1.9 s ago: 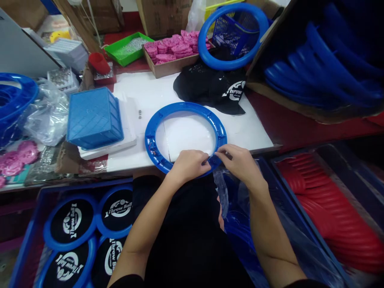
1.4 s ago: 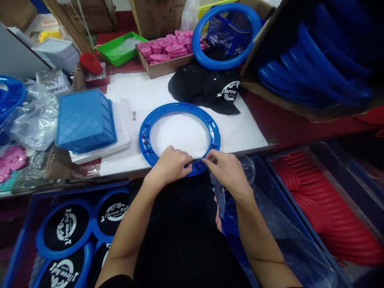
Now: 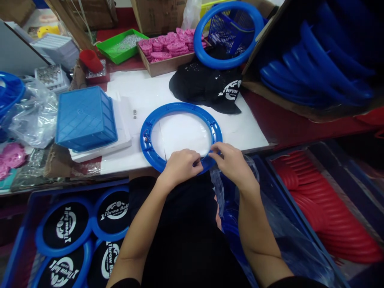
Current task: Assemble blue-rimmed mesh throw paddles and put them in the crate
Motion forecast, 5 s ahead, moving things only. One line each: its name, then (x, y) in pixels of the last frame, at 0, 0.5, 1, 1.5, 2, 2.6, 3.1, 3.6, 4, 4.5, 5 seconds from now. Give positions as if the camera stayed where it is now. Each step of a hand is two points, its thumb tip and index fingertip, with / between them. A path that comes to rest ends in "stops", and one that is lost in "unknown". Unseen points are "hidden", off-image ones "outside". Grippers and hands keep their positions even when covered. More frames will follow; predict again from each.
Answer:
left hand: (197, 163)/(196, 167) (196, 163)/(196, 164) (193, 164)/(194, 168) (196, 164)/(200, 162) (195, 164)/(201, 165) (195, 164)/(200, 167) (195, 166)/(204, 162) (195, 167)/(201, 164) (195, 166)/(204, 161) (198, 168)/(205, 160) (201, 158)/(201, 163)
right hand: (210, 153)/(208, 152) (204, 159)/(201, 157) (208, 154)/(205, 153) (204, 159)/(198, 159) (208, 154)/(207, 157) (207, 155)/(210, 158) (211, 157)/(208, 160) (210, 155)/(207, 163) (216, 157)/(204, 156) stops

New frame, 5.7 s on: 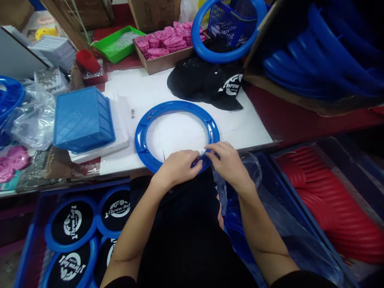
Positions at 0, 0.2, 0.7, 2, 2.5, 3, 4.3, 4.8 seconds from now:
left hand: (200, 162)/(198, 163) (196, 160)/(200, 158) (191, 164)/(192, 168) (192, 167)/(190, 171) (198, 166)/(197, 165) (193, 166)/(193, 170) (191, 163)/(192, 165) (190, 163)/(190, 167)
right hand: (208, 152)/(203, 150) (204, 155)/(199, 155) (203, 152)/(205, 154) (205, 156)/(201, 159) (206, 156)/(201, 155) (204, 159)/(203, 157) (204, 153)/(204, 156) (205, 153)/(204, 151)

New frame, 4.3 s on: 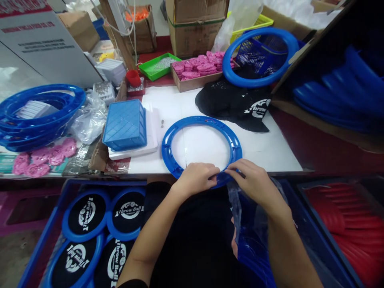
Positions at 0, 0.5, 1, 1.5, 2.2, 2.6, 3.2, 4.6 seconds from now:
left hand: (213, 177)/(213, 180) (212, 177)/(212, 181) (210, 176)/(210, 181) (211, 178)/(213, 180) (219, 174)/(216, 176) stops
right hand: (228, 170)/(228, 173) (228, 169)/(227, 168) (227, 169)/(229, 172) (231, 172)/(227, 174) (232, 166)/(227, 164) (233, 165)/(226, 161) (231, 173)/(225, 171) (239, 167)/(240, 169)

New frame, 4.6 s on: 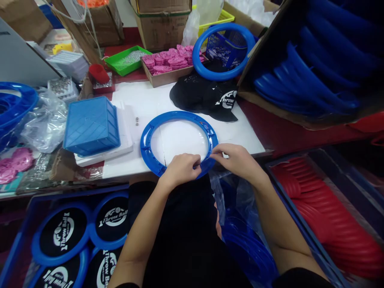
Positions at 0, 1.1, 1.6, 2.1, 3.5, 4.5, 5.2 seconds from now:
right hand: (212, 156)/(213, 157) (205, 165)/(208, 168) (206, 157)/(207, 160) (206, 160)/(206, 158) (208, 158)/(211, 161) (210, 152)/(211, 154) (207, 165)/(206, 166)

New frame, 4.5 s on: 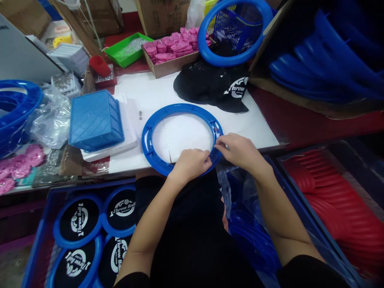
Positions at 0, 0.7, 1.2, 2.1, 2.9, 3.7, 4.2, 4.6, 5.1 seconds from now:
left hand: (206, 158)/(203, 160) (203, 161)/(205, 162) (203, 161)/(204, 165) (208, 159)/(206, 158) (198, 160)/(205, 157) stops
right hand: (217, 146)/(218, 148) (213, 159)/(212, 161) (215, 149)/(217, 153) (215, 151)/(212, 156) (211, 151)/(205, 155) (217, 155)/(207, 154) (211, 152)/(210, 154) (207, 150)/(210, 154) (211, 151)/(210, 151)

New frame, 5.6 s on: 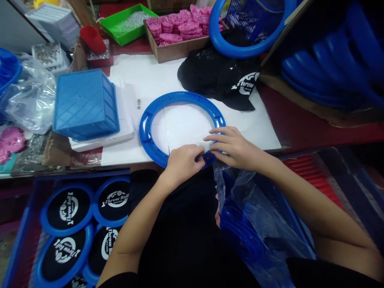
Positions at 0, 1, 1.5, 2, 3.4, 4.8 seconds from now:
left hand: (199, 157)/(202, 159) (200, 158)/(206, 157) (201, 159)/(206, 156) (201, 160)/(207, 155) (201, 160)/(208, 155) (205, 162)/(202, 146)
right hand: (213, 151)/(209, 155) (213, 150)/(209, 154) (215, 151)/(213, 155) (224, 154)/(211, 151) (222, 154)/(210, 152) (198, 171)/(194, 174)

